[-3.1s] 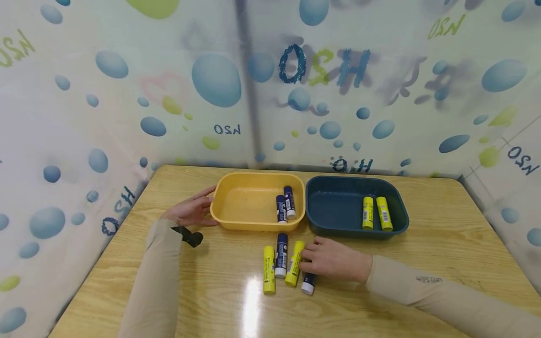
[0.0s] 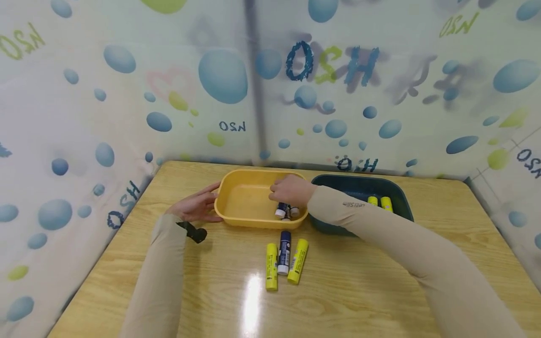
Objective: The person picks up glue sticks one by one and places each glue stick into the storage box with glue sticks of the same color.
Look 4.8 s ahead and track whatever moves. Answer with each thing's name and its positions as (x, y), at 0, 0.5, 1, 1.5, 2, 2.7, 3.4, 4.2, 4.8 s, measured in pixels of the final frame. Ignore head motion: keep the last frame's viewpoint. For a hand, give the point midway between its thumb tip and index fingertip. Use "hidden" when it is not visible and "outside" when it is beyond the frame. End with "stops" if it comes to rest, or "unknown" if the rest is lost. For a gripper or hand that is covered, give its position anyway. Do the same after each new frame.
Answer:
yellow glue stick: (298, 261) (298, 261) (298, 261) (298, 261) (298, 261) (298, 261) (297, 263) (301, 267) (308, 268)
right hand: (275, 199) (266, 208) (257, 200) (255, 192) (270, 205) (289, 238) (290, 257) (296, 262) (304, 262)

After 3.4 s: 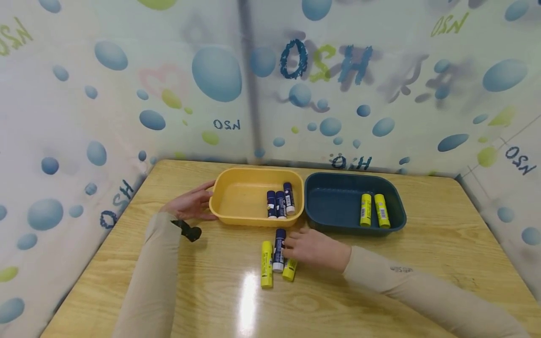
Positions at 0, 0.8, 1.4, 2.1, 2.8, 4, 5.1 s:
yellow glue stick: (292, 261) (296, 264) (303, 266) (320, 254) (336, 242) (356, 207) (357, 213)
right hand: (285, 255) (291, 260) (298, 260) (318, 247) (334, 237) (354, 205) (351, 214)

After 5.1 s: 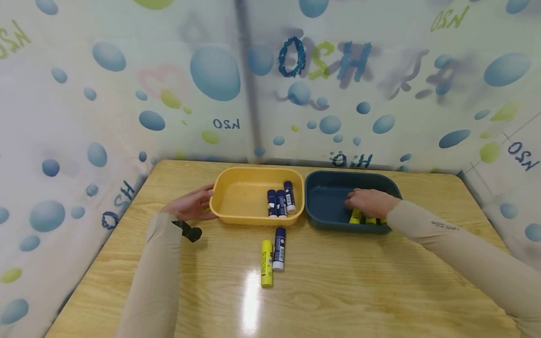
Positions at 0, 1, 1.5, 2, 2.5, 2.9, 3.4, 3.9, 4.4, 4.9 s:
right hand: (351, 213) (324, 216) (306, 243) (291, 256) (279, 251) (271, 249) (267, 250) (271, 253) (271, 255) (271, 246)

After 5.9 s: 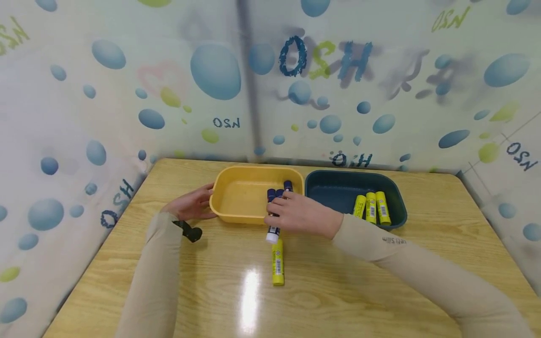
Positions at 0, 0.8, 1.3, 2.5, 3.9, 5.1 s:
dark blue glue stick: (276, 224) (272, 203) (267, 202) stops
right hand: (271, 222) (268, 198) (261, 198) (254, 204) (271, 223) (265, 264)

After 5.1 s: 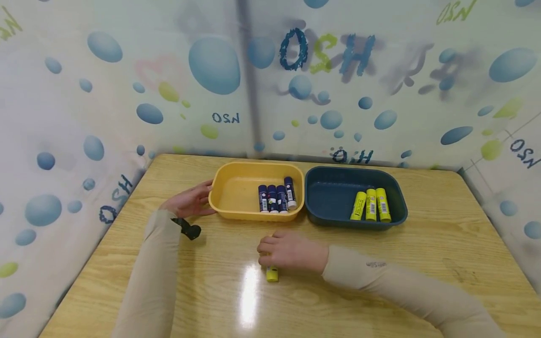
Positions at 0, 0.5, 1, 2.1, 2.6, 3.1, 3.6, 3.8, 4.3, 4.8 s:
yellow glue stick: (272, 259) (271, 257) (286, 258) (324, 221) (338, 204) (343, 206) (345, 208) stops
right hand: (264, 261) (265, 264) (279, 263) (318, 227) (334, 206) (338, 208) (338, 211) (340, 214) (345, 207) (362, 208)

